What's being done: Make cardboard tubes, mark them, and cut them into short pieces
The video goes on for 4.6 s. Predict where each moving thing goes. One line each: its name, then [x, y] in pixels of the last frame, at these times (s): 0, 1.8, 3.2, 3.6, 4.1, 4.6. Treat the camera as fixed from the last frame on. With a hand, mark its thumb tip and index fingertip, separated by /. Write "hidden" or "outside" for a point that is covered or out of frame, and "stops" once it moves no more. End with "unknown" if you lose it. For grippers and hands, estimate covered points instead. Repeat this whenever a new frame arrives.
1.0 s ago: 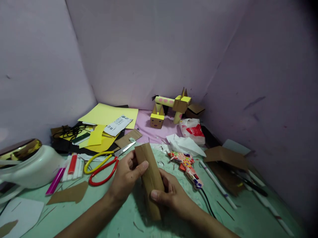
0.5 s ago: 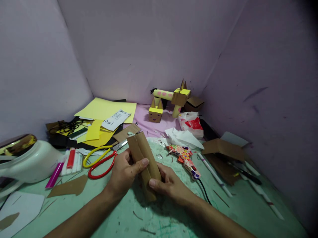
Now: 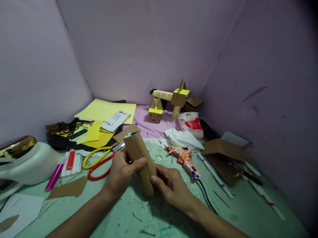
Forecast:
brown cardboard tube: [140, 163] [139, 165] [141, 171] [143, 171] [141, 159] [144, 169]
left hand: [146, 158]/[141, 151] [141, 170]/[139, 157] [143, 173]/[145, 163] [143, 174]/[145, 163] [146, 165]/[140, 162] [151, 176]/[149, 165]
right hand: [150, 177]/[145, 178] [163, 153]/[165, 164] [165, 156]/[165, 165] [170, 155]/[166, 164] [149, 191]/[149, 158] [164, 168]/[162, 154]

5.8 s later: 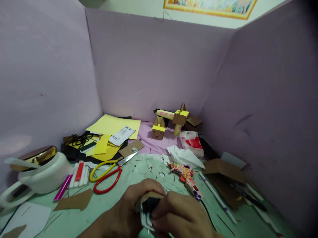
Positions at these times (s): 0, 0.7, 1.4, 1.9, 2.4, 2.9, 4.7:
brown cardboard tube: [149, 204] [150, 197] [167, 176] [161, 183] [160, 178] [150, 179] [159, 185]
left hand: [159, 228]/[163, 199] [149, 213]/[159, 188] [145, 184]/[144, 165] [151, 195]/[148, 177] [141, 179]/[145, 177] [143, 202]/[158, 189] [144, 180]/[137, 187]
right hand: [154, 220]/[155, 228] [157, 230]/[148, 214] [182, 180]/[182, 180] [173, 189]/[171, 185] [175, 188]/[176, 183] [173, 208]/[181, 172] [175, 185]/[178, 193]

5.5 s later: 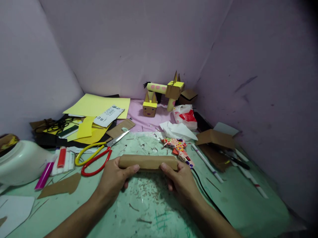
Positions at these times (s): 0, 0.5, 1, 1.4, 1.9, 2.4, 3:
brown cardboard tube: [148, 163] [151, 164] [152, 168] [148, 166] [141, 171] [141, 170] [143, 168]
left hand: [141, 165]/[134, 165] [141, 161]/[135, 166] [136, 173]/[137, 177] [131, 171]/[129, 179] [124, 170]/[110, 183] [124, 170]/[110, 179] [120, 168]/[111, 168]
right hand: [159, 162]/[163, 167] [160, 164]/[164, 166] [166, 170]/[163, 173] [160, 166]/[161, 167] [165, 173]/[170, 180] [160, 170]/[163, 168] [160, 167]/[164, 170]

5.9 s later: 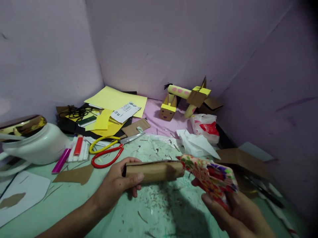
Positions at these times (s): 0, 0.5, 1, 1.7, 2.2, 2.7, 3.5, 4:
colorful patterned glue gun: [209, 176] [212, 161] [206, 161] [206, 164] [206, 164] [207, 165] [238, 156] [176, 174]
left hand: [145, 173]/[138, 163] [144, 172]/[137, 161] [147, 175]/[140, 161] [146, 175]/[130, 164] [145, 172]/[146, 173] [142, 161]/[137, 165] [141, 160]/[137, 165] [142, 169]/[144, 173]
right hand: [201, 191]/[197, 182] [206, 176]/[203, 181] [200, 166]/[204, 177] [157, 166]/[149, 166] [158, 167]/[151, 168] [201, 175]/[216, 187] [229, 168]/[223, 173] [174, 195]/[165, 173]

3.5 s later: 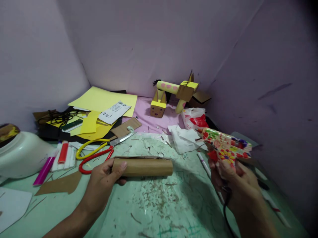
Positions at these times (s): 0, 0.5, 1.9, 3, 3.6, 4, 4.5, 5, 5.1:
colorful patterned glue gun: [224, 147] [166, 172] [165, 170] [181, 170] [198, 159] [179, 147] [171, 146] stops
left hand: [131, 162]/[128, 166] [131, 171]/[135, 175] [133, 172]/[131, 179] [133, 171]/[130, 180] [132, 173]/[125, 184] [124, 171]/[119, 178] [125, 172]/[111, 185] [129, 176]/[129, 154] [129, 174]/[132, 156]
right hand: [217, 160]/[213, 165] [165, 193]/[156, 172] [168, 187]/[158, 168] [183, 186]/[174, 171] [196, 172]/[193, 161] [178, 155]/[179, 161] [166, 171]/[166, 152] [162, 171]/[155, 149] [161, 171]/[153, 153]

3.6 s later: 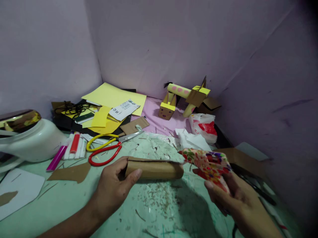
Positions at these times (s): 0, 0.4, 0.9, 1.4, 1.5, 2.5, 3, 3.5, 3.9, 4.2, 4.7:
brown cardboard tube: [155, 170] [149, 169] [151, 169] [150, 167] [150, 166] [150, 166] [150, 166] [151, 167] [143, 167] [145, 168] [142, 167]
colorful patterned glue gun: [208, 164] [186, 150] [181, 149] stops
left hand: [141, 169]/[133, 180] [132, 168]/[126, 173] [133, 169]/[118, 179] [135, 173]/[138, 151] [136, 171]/[140, 154] [137, 168]/[140, 161] [137, 167]/[141, 162] [137, 167]/[141, 162] [134, 169]/[139, 159] [121, 174]/[129, 157] [128, 166]/[135, 163]
right hand: [204, 176]/[201, 166] [185, 158]/[185, 164] [173, 172]/[174, 154] [168, 172]/[164, 149] [167, 172]/[161, 153] [168, 175]/[161, 163] [164, 173]/[159, 164] [164, 176]/[159, 165] [156, 178]/[145, 167] [154, 172]/[145, 164] [155, 167]/[148, 164]

